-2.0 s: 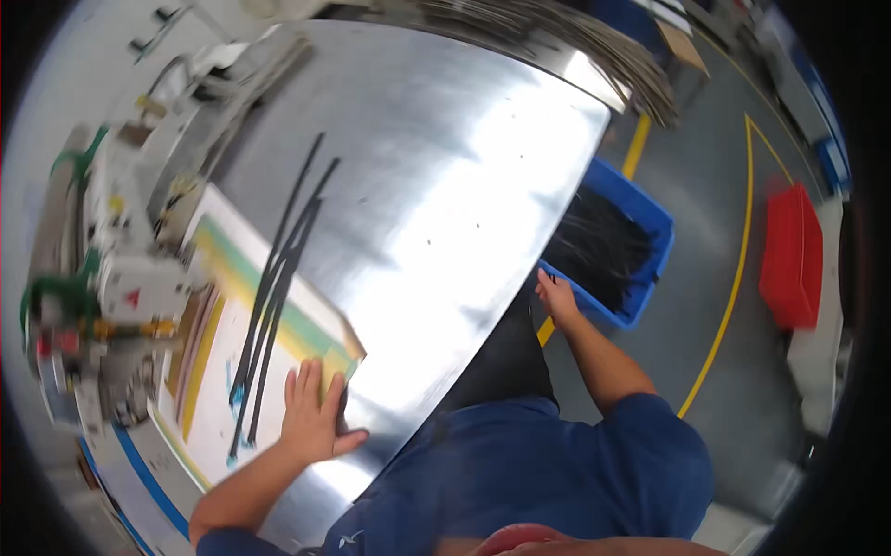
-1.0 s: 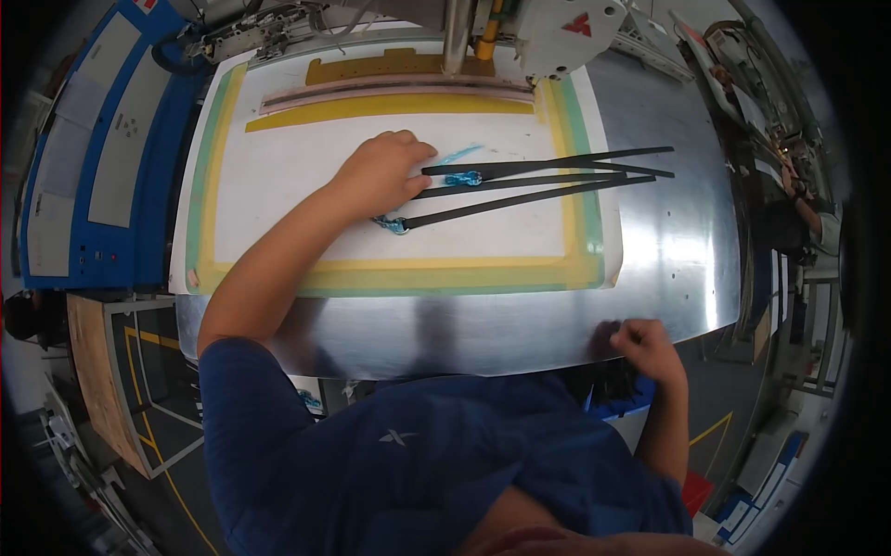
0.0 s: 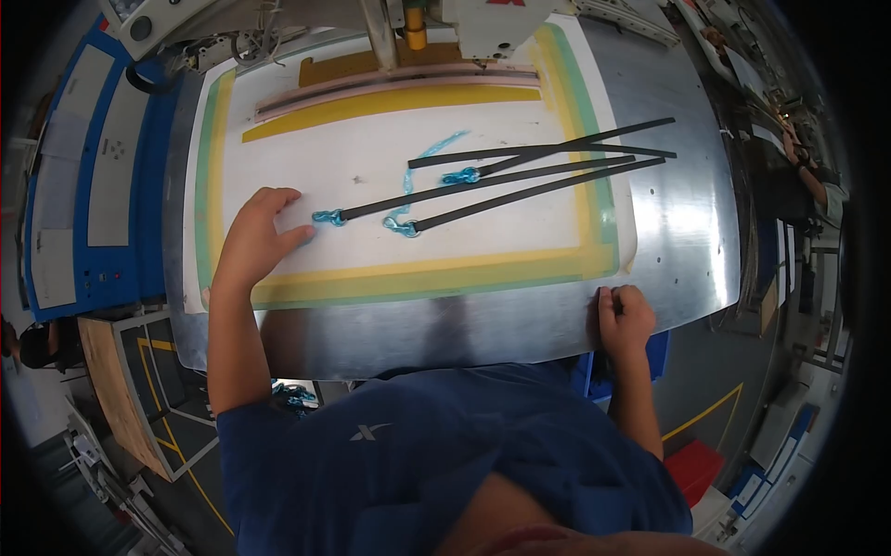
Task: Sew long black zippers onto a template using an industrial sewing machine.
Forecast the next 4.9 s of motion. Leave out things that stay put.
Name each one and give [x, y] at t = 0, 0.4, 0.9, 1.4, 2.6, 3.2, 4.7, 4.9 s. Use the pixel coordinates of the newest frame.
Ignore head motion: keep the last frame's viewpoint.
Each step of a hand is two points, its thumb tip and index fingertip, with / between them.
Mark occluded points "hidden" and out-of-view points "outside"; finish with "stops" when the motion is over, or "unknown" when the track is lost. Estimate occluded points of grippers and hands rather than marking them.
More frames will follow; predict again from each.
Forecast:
black zipper strip with blue-wrapped clasp: [529, 192] [529, 192] [529, 192] [523, 204] [361, 230] [359, 240] [327, 267] [332, 270]
black thread snips: [601, 295] [504, 178] [507, 183] [462, 231] [370, 198] [372, 189] [357, 215] [367, 219]
left hand: [305, 228]/[297, 198] [329, 247]/[331, 211] [281, 256]/[279, 233] [312, 259]/[313, 234] [325, 244]/[327, 200] [314, 242]/[320, 209] [268, 223]/[292, 211] [264, 223]/[287, 210]
right hand: [607, 291]/[615, 300] [498, 185]/[500, 163] [489, 198]/[495, 184] [463, 239]/[461, 224] [347, 210]/[349, 203] [347, 202]/[351, 199] [344, 240]/[340, 231] [350, 243]/[344, 231]

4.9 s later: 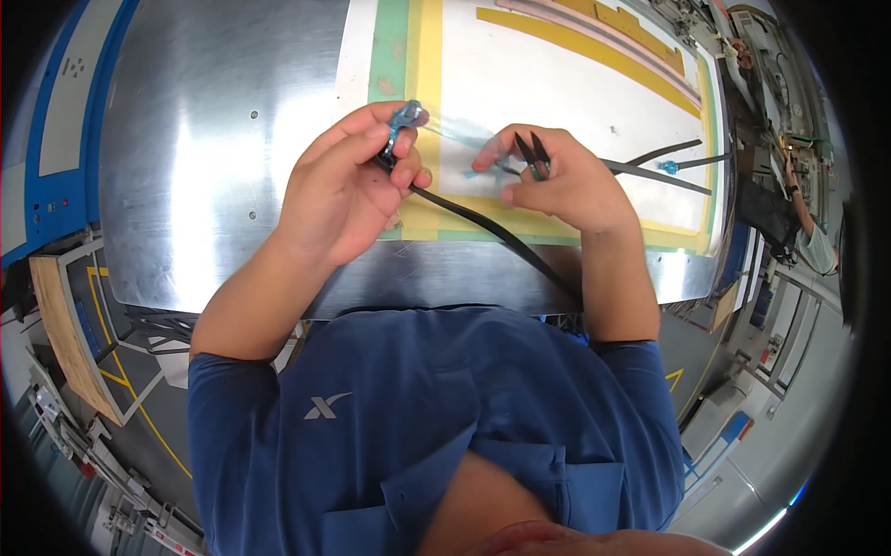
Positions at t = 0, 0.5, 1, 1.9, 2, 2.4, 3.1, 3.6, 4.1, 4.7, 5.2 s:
black zipper strip with blue-wrapped clasp: [490, 225] [472, 229] [427, 257] [424, 283] [421, 286] [433, 296] [448, 288] [453, 275] [520, 296] [510, 291] [509, 298]
black thread snips: [533, 157] [516, 140] [515, 118] [483, 109] [474, 119] [484, 67] [497, 54] [526, 202] [529, 200] [525, 170] [532, 185]
left hand: [372, 125]/[413, 110] [394, 142]/[416, 117] [414, 164]/[414, 158] [451, 207]/[452, 202] [451, 211]/[453, 199] [453, 216]/[441, 210] [449, 211]/[443, 201] [425, 186]/[421, 184] [395, 196]/[389, 124] [417, 203]/[432, 178] [422, 206]/[425, 198]
right hand: [497, 183]/[487, 163] [469, 148]/[445, 126] [469, 167]/[459, 150] [426, 161]/[418, 134] [424, 178]/[413, 150] [414, 137]/[392, 93] [409, 92]/[404, 37] [438, 225]/[469, 199] [467, 202]/[441, 199] [452, 188]/[451, 175] [439, 191]/[454, 164]

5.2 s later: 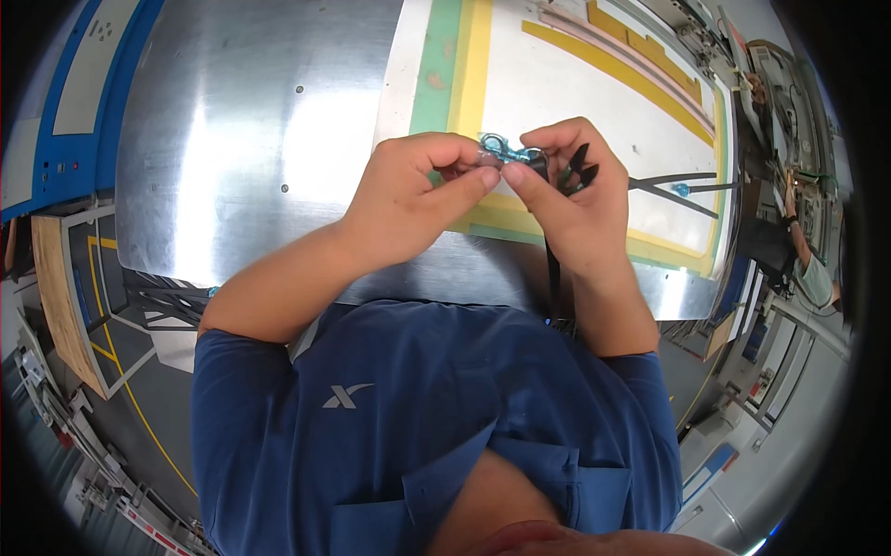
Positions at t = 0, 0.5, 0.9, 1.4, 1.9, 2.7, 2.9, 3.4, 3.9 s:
black zipper strip with blue-wrapped clasp: [553, 257] [511, 177] [545, 245] [559, 273] [552, 247] [533, 171] [532, 171] [504, 186] [507, 235]
black thread snips: [576, 171] [544, 192] [553, 162] [541, 189] [549, 152] [526, 169] [525, 169] [532, 188] hidden
left hand: [488, 178]/[489, 174] [472, 159]/[487, 153] [489, 174]/[497, 155] [482, 174]/[497, 161] [472, 152]/[482, 148] [463, 169]/[483, 133] [470, 174]/[491, 141] [477, 165]/[484, 146] [470, 151]/[468, 138]
right hand: [505, 167]/[518, 148] [494, 174]/[498, 154] [500, 172]/[500, 170] [518, 170]/[508, 151] [499, 167]/[506, 175] [501, 173]/[499, 148] [501, 177]/[500, 152] [482, 200]/[487, 169] [489, 173]/[500, 159]

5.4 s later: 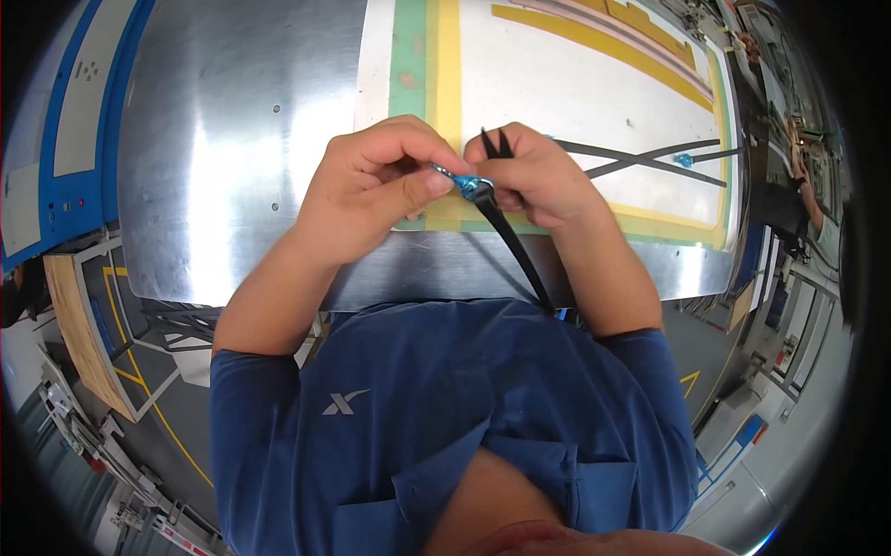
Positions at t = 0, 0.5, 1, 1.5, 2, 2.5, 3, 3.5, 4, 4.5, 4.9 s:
black zipper strip with blue-wrapped clasp: [511, 243] [502, 218] [516, 228] [513, 231] [499, 212] [515, 227] [515, 230] [521, 234] [473, 229] [558, 82] [559, 28]
black thread snips: [496, 146] [557, 141] [550, 142] [488, 135] [547, 157] [525, 121] [510, 135] [502, 142] [523, 200] [673, 154] [613, 83]
left hand: [448, 178]/[462, 163] [421, 134]/[431, 120] [447, 159]/[453, 147] [433, 167]/[439, 153] [405, 129]/[410, 110] [435, 161]/[442, 150] [431, 172]/[444, 164] [424, 163]/[435, 144] [423, 146]/[425, 137] [444, 14]/[430, 27] outside/[478, 4]
right hand: [465, 167]/[470, 175] [499, 146]/[492, 119] [482, 139]/[488, 132] [454, 146]/[451, 165] [486, 154]/[477, 117] [476, 141]/[478, 140] [467, 152]/[455, 157] [459, 148]/[461, 182] [490, 231]/[480, 214] [645, 160]/[646, 161] [550, 34]/[559, 14]

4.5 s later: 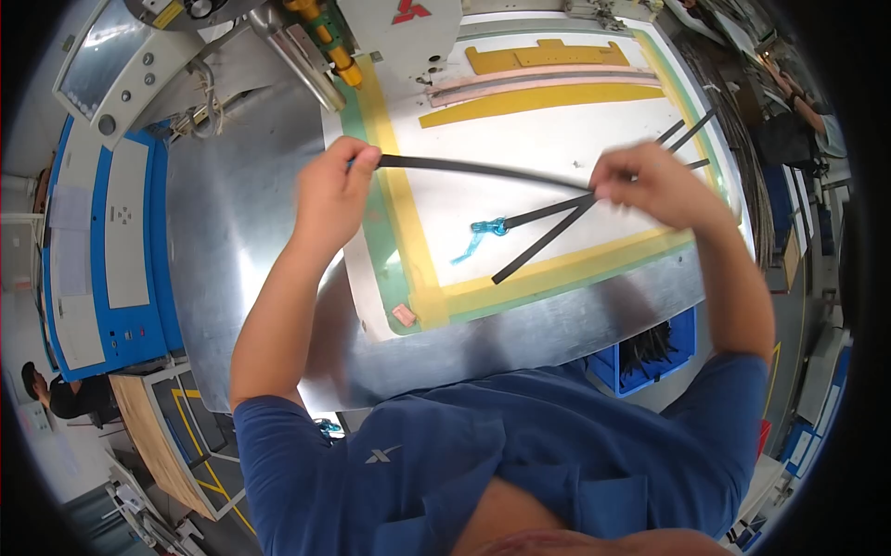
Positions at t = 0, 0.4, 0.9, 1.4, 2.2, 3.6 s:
black zipper strip with blue-wrapped clasp: [487, 170] [486, 107] [489, 105] [488, 90] [492, 85] [497, 85]
black thread snips: [621, 177] [544, 139] [463, 110] [484, 96] stops
left hand: [377, 152]/[376, 164] [419, 103]/[415, 117] [447, 127]/[430, 89] [413, 114]/[425, 95] [407, 117]/[431, 95] [421, 124]/[433, 96]
right hand: [595, 198]/[599, 197] [478, 118]/[480, 94] [470, 114]/[463, 104] [495, 89]/[470, 87] [495, 84]/[464, 87] [488, 88]/[457, 92]

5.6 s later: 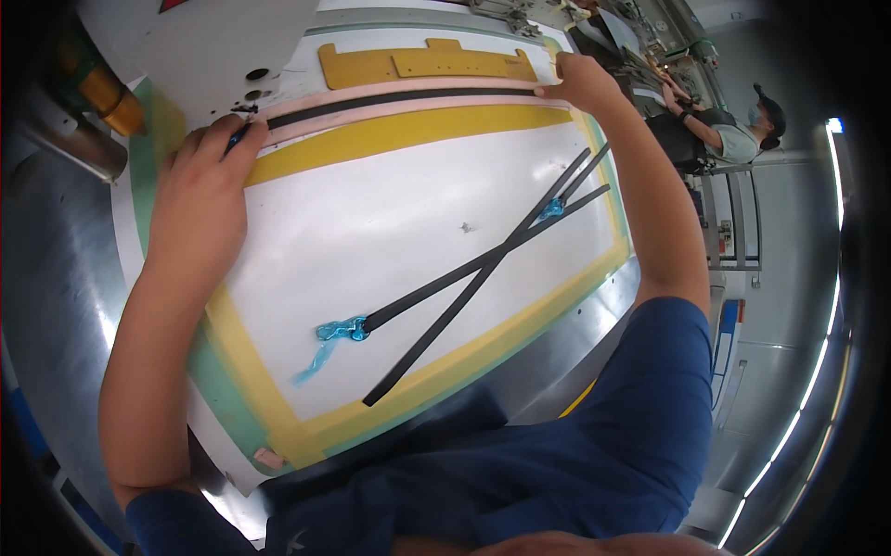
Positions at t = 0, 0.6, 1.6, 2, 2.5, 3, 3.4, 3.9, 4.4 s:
left hand: [214, 175]/[252, 122] [233, 178]/[264, 125] [228, 176]/[258, 131] [225, 176]/[256, 129] [257, 163]/[271, 114] [251, 186]/[260, 151] [269, 178]/[254, 128] stops
right hand: [538, 93]/[563, 78] [543, 99]/[566, 84] [291, 133]/[293, 110] [492, 114]/[505, 98] [519, 90]/[540, 101] [311, 148]/[314, 131] stops

